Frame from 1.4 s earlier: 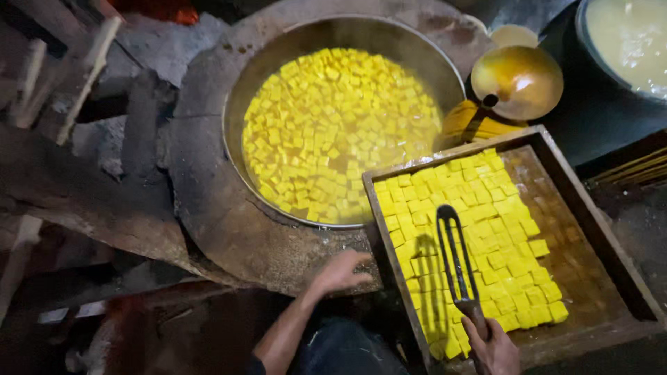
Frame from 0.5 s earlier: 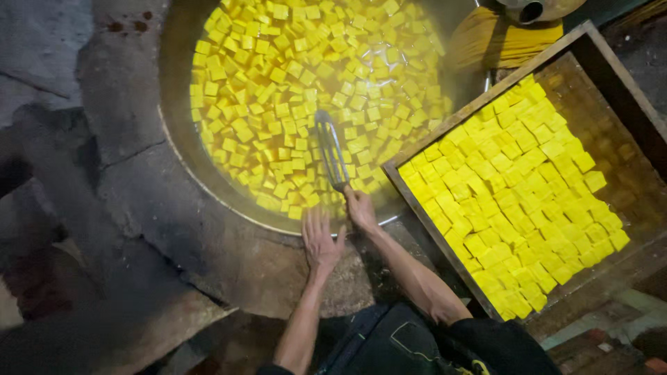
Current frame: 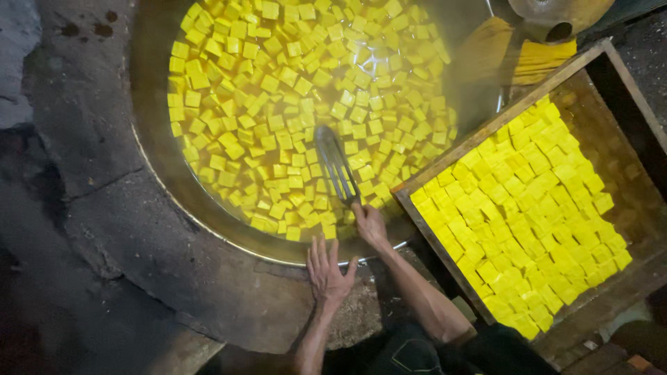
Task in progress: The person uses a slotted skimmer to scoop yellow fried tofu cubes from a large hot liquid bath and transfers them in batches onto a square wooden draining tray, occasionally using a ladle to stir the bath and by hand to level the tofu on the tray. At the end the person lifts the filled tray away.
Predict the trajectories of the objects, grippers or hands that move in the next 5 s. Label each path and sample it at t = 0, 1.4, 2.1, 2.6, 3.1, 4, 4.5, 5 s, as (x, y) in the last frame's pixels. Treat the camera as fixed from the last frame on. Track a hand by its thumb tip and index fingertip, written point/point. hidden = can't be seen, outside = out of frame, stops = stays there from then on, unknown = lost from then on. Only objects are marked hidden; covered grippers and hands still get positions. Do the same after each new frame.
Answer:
black slotted skimmer: (340, 174) (336, 150) (355, 135) (595, 211) (644, 242) (619, 347) (603, 329) (616, 304)
small batch of yellow tofu cubes: hidden hidden (335, 77) (597, 172) (635, 201) (603, 209) (610, 217) hidden
left hand: (356, 259)/(334, 238) (354, 259)/(334, 243) (344, 240)/(324, 227) (367, 229)/(357, 219) (461, 242)/(459, 231) (619, 202)/(618, 196) (638, 221)/(641, 213) (545, 271)/(558, 251)
right hand: (351, 200)/(355, 212) (339, 160)/(348, 169) (385, 174)/(380, 186) (610, 261)/(601, 260) outside/(666, 281) outside (593, 371)/(581, 371) (603, 350)/(590, 348)

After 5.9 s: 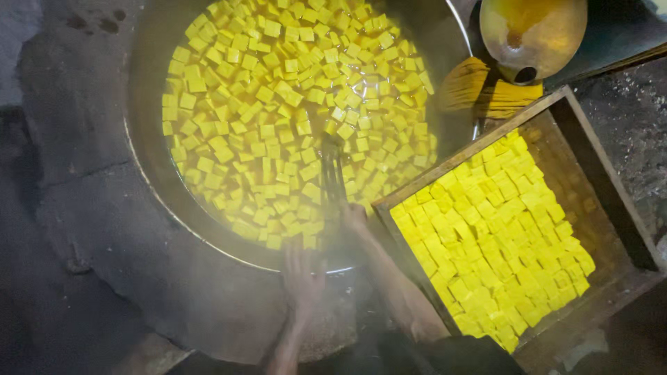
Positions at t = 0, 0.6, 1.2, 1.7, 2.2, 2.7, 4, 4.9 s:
black slotted skimmer: (335, 179) (375, 139) (602, 327) outside (567, 363) (427, 200) (317, 188) (324, 171)
yellow tofu cube: hidden (383, 93) (622, 290) (604, 291) hidden hidden hidden hidden
row of yellow tofu cubes: hidden hidden hidden hidden hidden hidden (316, 184) (324, 172)
left hand: (325, 261)/(308, 243) (313, 254)/(299, 238) (469, 262)/(474, 252) (595, 298)/(628, 291) (498, 303)/(514, 283) (282, 251)/(253, 241) (331, 281)/(307, 259) (327, 280)/(307, 261)
right hand: (336, 192)/(338, 206) (385, 194)/(372, 202) (562, 358)/(580, 355) outside outside (435, 251)/(429, 252) (329, 217)/(330, 227) (331, 206)/(331, 216)

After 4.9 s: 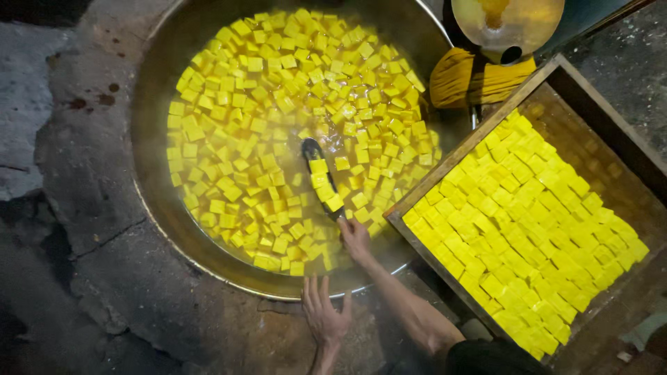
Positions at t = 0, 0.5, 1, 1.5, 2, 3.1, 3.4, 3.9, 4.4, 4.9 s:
black slotted skimmer: (325, 184) (328, 157) (393, 120) (567, 137) (546, 143) (349, 198) (343, 162) (315, 160) (315, 196) (307, 194)
row of yellow tofu cubes: (325, 185) (327, 148) (384, 105) (562, 128) (522, 131) hidden hidden hidden hidden hidden
left hand: (347, 292)/(323, 277) (343, 294)/(320, 278) (328, 284)/(307, 269) (358, 238)/(345, 221) (361, 244)/(348, 225) (331, 281)/(299, 268) (333, 284)/(306, 270) stops
right hand: (339, 218)/(342, 227) (332, 184)/(334, 194) (417, 182)/(407, 187) (589, 179)/(592, 183) (561, 190)/(571, 188) (350, 208)/(357, 218) (344, 177)/(354, 177) (325, 174)/(334, 180) (336, 226)/(346, 225) (321, 216)/(331, 224)

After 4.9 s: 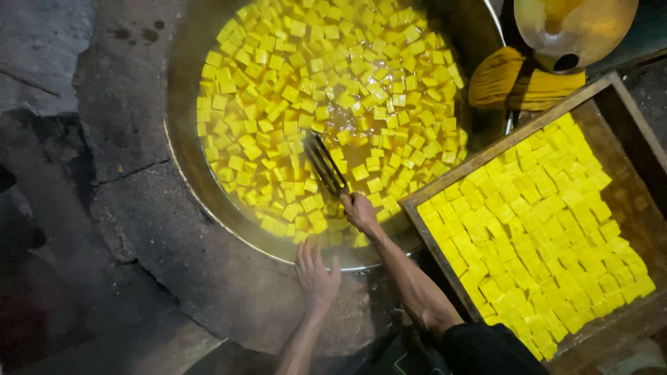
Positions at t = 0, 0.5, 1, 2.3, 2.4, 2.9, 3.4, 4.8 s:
black slotted skimmer: (329, 170) (233, 128) (357, 179) (359, 130) (357, 123) (346, 170) (355, 105) (631, 237)
row of yellow tofu cubes: hidden hidden hidden (359, 111) (356, 107) (347, 166) (360, 81) hidden
left hand: (335, 259)/(317, 242) (333, 259)/(315, 240) (335, 261)/(318, 244) (335, 260)/(320, 245) (335, 260)/(320, 244) (335, 260)/(320, 244) (330, 254)/(314, 241) (469, 269)/(467, 248)
right hand: (339, 194)/(346, 204) (280, 179)/(287, 180) (358, 192)/(363, 204) (360, 151)/(364, 161) (360, 155)/(361, 167) (352, 196)/(356, 207) (352, 148)/(346, 158) (633, 273)/(646, 277)

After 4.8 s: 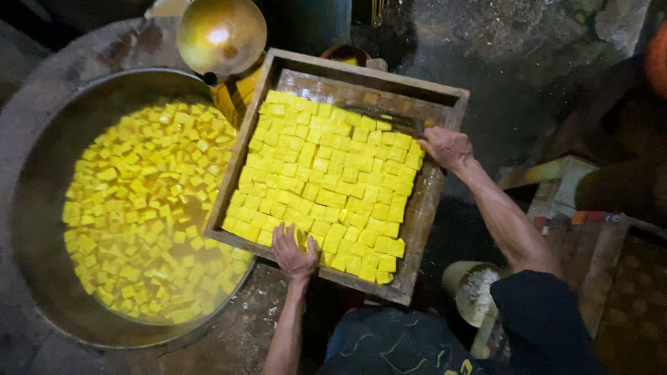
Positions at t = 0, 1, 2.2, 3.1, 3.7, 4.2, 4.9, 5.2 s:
black slotted skimmer: (391, 123) (211, 255) (217, 228) (304, 172) (448, 128) (503, 217) (491, 274) (497, 286)
row of yellow tofu cubes: hidden hidden (213, 217) (282, 149) (400, 131) stops
left hand: (310, 237)/(291, 225) (218, 308)/(191, 308) (233, 308)/(211, 305) (222, 303)/(205, 302) (286, 207)/(278, 197) (400, 119)/(403, 94) (425, 113)/(431, 106) (416, 129)/(423, 119)
right hand: (417, 144)/(428, 139) (226, 265)/(251, 267) (226, 243)/(242, 240) (338, 196)/(343, 197) (480, 151)/(498, 147) (521, 259)/(524, 261) (500, 306)/(497, 319) (503, 314)/(499, 326)

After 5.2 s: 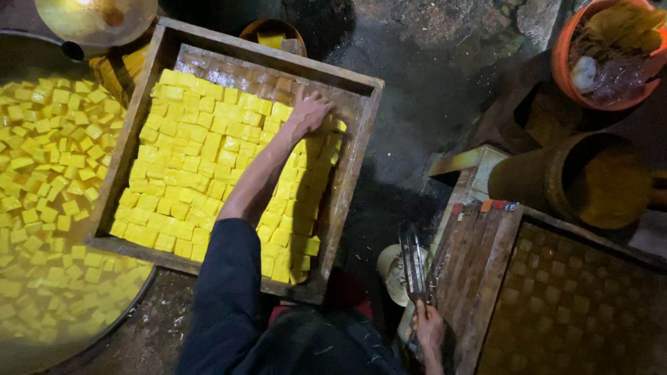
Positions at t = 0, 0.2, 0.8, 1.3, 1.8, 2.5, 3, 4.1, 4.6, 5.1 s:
black slotted skimmer: (414, 271) (412, 274) (405, 203) (91, 240) (108, 250) (58, 223) (120, 238) (106, 227) (14, 191) (226, 86)
row of yellow tofu cubes: hidden hidden hidden hidden hidden (30, 208) (117, 236) (99, 220) (1, 182) (217, 80)
left hand: (332, 117)/(340, 105) (348, 127)/(355, 102) (264, 207)/(265, 182) (68, 330)/(49, 330) (115, 320)/(100, 317) (119, 319)/(108, 318) (121, 319)/(112, 317) (124, 318)/(116, 316) (116, 315)/(96, 310) (196, 227)/(177, 211)
right hand: (417, 297)/(414, 308) (415, 294)/(412, 308) (408, 243)/(406, 254) (154, 260)/(159, 260) (109, 256)/(130, 264) (90, 246)/(103, 250) (130, 249)/(152, 243) (104, 239)/(124, 235) (58, 227)/(71, 234) (255, 109)/(272, 110)

